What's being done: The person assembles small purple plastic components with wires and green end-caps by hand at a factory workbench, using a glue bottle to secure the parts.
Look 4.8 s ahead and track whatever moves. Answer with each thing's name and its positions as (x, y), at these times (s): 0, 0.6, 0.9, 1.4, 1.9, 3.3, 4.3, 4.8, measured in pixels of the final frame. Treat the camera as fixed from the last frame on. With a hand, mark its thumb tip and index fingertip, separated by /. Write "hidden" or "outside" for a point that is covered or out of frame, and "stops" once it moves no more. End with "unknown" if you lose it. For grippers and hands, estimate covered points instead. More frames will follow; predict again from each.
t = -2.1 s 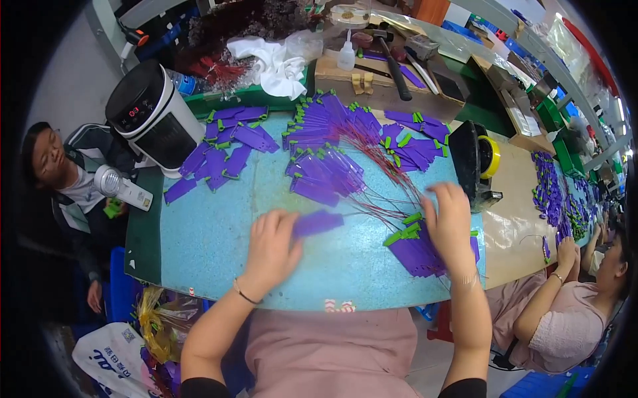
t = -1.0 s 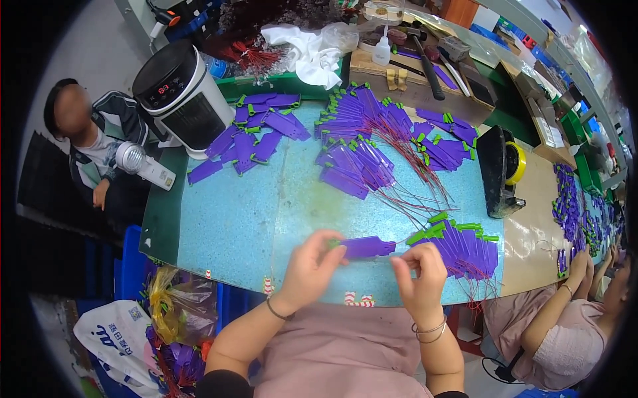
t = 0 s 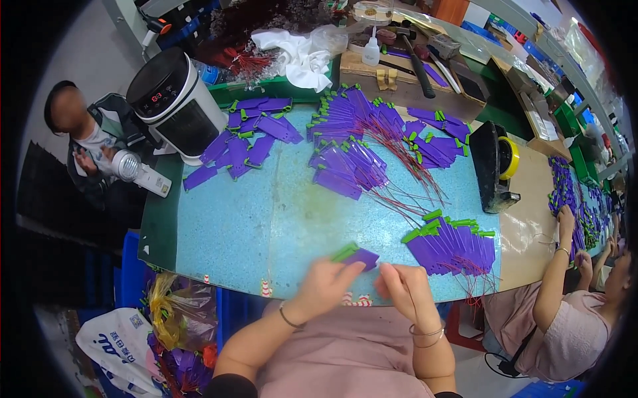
purple plastic piece with red wire: (357, 259) (372, 286) (399, 264) (408, 257) hidden hidden hidden hidden
purple cover with green cap: (357, 258) (372, 284) (399, 264) (408, 257) hidden hidden hidden hidden
purple plastic piece with red wire: (337, 185) (337, 185) (337, 185) (347, 229) (356, 240) (362, 263) (396, 255) (403, 251)
purple cover with green cap: hidden hidden hidden (433, 153) (358, 250) (362, 261) (395, 255) (403, 251)
left hand: (361, 269)/(362, 261) (370, 298)/(367, 302) (335, 203)/(339, 174) (327, 241)/(327, 222) (336, 247)/(343, 229) (360, 275)/(362, 266) unknown
right hand: (380, 277)/(379, 280) (366, 283)/(367, 277) (405, 268)/(414, 262) (438, 155)/(447, 154) (371, 254)/(370, 240) (373, 271)/(378, 267) (388, 268)/(397, 258) (367, 212)/(381, 186)

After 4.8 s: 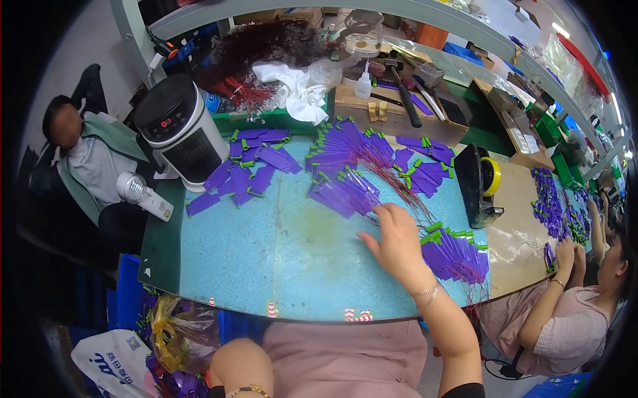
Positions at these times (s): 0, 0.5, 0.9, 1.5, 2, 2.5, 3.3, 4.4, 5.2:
purple plastic piece with red wire: (397, 268) (404, 264) (409, 261) (409, 261) (409, 261) (409, 261) (409, 261) hidden hidden
purple cover with green cap: (397, 268) (404, 264) (409, 261) (409, 261) (409, 261) (409, 261) (409, 261) hidden hidden
purple plastic piece with red wire: hidden (324, 208) (332, 222) (333, 248) (340, 263) (345, 276) (345, 275) (401, 275) hidden
purple cover with green cap: hidden hidden (420, 181) (449, 195) (344, 274) (343, 277) (344, 275) (401, 275) hidden
purple plastic piece with red wire: hidden hidden (323, 215) (323, 215) (323, 215) (323, 215) (323, 215) (325, 223) (354, 261)
right hand: (362, 235)/(374, 211) (346, 227)/(352, 214) (412, 195)/(420, 185) (442, 216)/(450, 214) (357, 275)/(361, 264) (361, 278)/(365, 270) (362, 285)/(366, 282) (411, 252)/(417, 242) (367, 278)/(363, 262)

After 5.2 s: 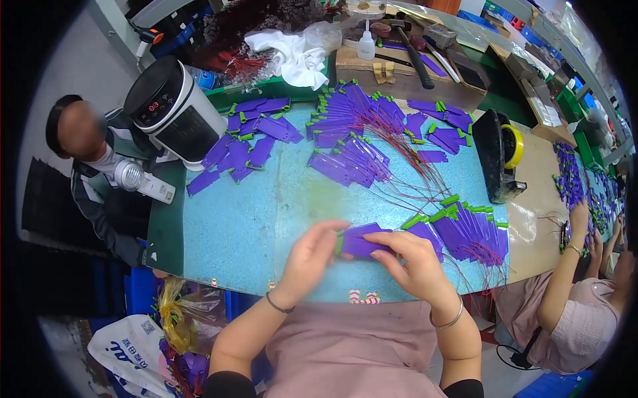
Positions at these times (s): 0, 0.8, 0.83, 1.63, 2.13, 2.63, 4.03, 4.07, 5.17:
purple plastic piece with red wire: (361, 237) (364, 262) (364, 261) (367, 275) (385, 271) (404, 256) hidden hidden hidden
purple cover with green cap: (363, 246) (364, 261) (364, 260) (367, 272) (385, 271) (404, 256) hidden hidden hidden
purple plastic piece with red wire: (330, 169) (330, 169) (330, 169) (330, 169) (330, 169) (336, 212) (364, 253) (364, 252) (384, 272)
purple cover with green cap: (431, 156) (431, 156) (431, 156) (431, 156) (431, 156) (437, 161) (366, 252) (366, 250) (384, 272)
left hand: (336, 238)/(345, 223) (360, 266)/(363, 259) (359, 266)/(362, 257) (366, 279)/(368, 271) (323, 187)/(328, 164) (311, 221)/(311, 206) (360, 259)/(361, 249) (359, 256)/(359, 244) (348, 189)/(359, 157)
right hand: (374, 257)/(370, 239) (377, 256)/(378, 253) (375, 257)/(377, 254) (359, 274)/(363, 263) (389, 281)/(394, 270) (445, 164)/(448, 155) (375, 255)/(381, 249) (374, 259)/(379, 253) (394, 276)/(402, 264)

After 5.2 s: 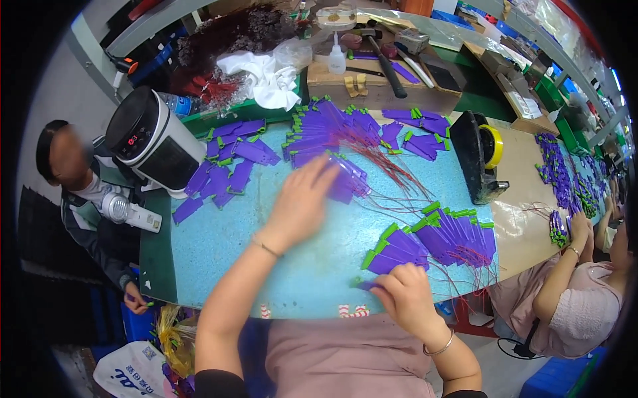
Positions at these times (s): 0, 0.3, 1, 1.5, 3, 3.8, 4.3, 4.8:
purple plastic piece with red wire: (371, 286) (392, 273) hidden hidden hidden hidden hidden hidden
purple cover with green cap: (371, 286) (392, 273) hidden hidden hidden hidden hidden hidden
purple plastic piece with red wire: hidden (325, 213) (329, 252) (311, 260) (334, 281) (344, 288) (323, 273) (351, 289)
purple cover with green cap: hidden hidden (345, 253) (312, 258) (334, 280) (344, 285) (322, 272) (351, 289)
purple cover with green cap: hidden hidden (355, 239) (345, 244) (373, 216) stops
left hand: (328, 208)/(336, 176) (307, 224)/(305, 196) (308, 244)/(319, 237) (296, 255)/(295, 237) (332, 288)/(326, 280) (353, 293)/(352, 294) (325, 275)/(342, 255) (344, 295)/(349, 287)
right hand: (381, 288)/(387, 277) (422, 187)/(429, 176) (373, 250)/(356, 234) (341, 259)/(317, 246) (346, 274)/(350, 269) (338, 290)/(340, 277) (348, 295)/(352, 282) (359, 294)/(363, 286)

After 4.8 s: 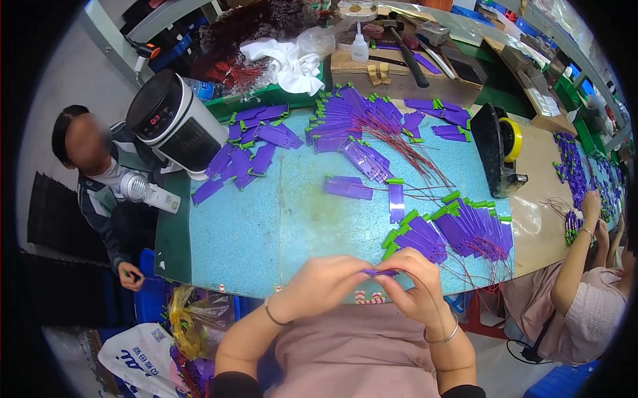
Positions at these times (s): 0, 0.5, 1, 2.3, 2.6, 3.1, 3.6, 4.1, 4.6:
purple plastic piece with red wire: (369, 272) (369, 273) (368, 284) (370, 274) (413, 240) (394, 262) hidden hidden hidden
purple cover with green cap: (369, 272) (369, 273) (368, 284) (370, 274) (413, 240) (394, 262) hidden hidden hidden
purple plastic piece with red wire: (348, 187) (348, 187) (348, 187) (348, 187) (348, 187) (341, 209) (348, 227) (359, 250) (356, 242)
purple cover with green cap: (396, 200) (396, 200) (396, 200) (396, 200) (396, 200) (383, 193) (355, 232) (359, 249) (356, 241)
left hand: (361, 278)/(366, 271) (369, 278)/(370, 272) (371, 287)/(369, 284) (368, 290)/(363, 285) (326, 197)/(321, 174) (326, 214)/(324, 198) (333, 234)/(333, 217) (357, 252)/(356, 245) (357, 245)/(361, 240)
right hand: (376, 277)/(381, 269) (386, 271)/(396, 265) (378, 274)/(386, 270) (376, 278)/(381, 270) (407, 247)/(416, 234) (388, 207)/(392, 195) (364, 234)/(376, 220) (376, 247)/(380, 245) (378, 254)/(382, 250)

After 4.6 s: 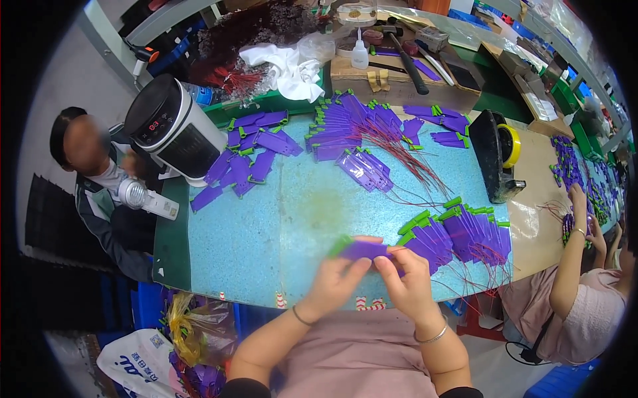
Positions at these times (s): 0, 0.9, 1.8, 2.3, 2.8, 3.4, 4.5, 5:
purple plastic piece with red wire: (359, 250) (396, 266) (408, 254) hidden hidden hidden hidden hidden
purple cover with green cap: (359, 249) (396, 266) (408, 254) hidden hidden hidden hidden hidden
purple plastic piece with red wire: (355, 172) (355, 172) (357, 220) (362, 237) (366, 237) (367, 234) (366, 246) (385, 275)
purple cover with green cap: hidden (452, 140) (449, 174) (372, 242) (375, 247) (370, 240) (366, 245) (385, 272)
purple cover with green cap: hidden (451, 135) (442, 188) stops
left hand: (360, 252)/(363, 247) (361, 224)/(376, 207) (334, 225)/(337, 211) (342, 237)/(350, 223) (350, 243)/(348, 221) (346, 240)/(347, 228) (370, 260)/(371, 239) (382, 283)/(378, 280)
right hand: (381, 261)/(385, 258) (393, 286)/(400, 279) (437, 172)/(437, 160) (378, 254)/(373, 245) (379, 254)/(385, 237) (372, 249)/(392, 239) (380, 263)/(383, 258) (375, 275)/(378, 264)

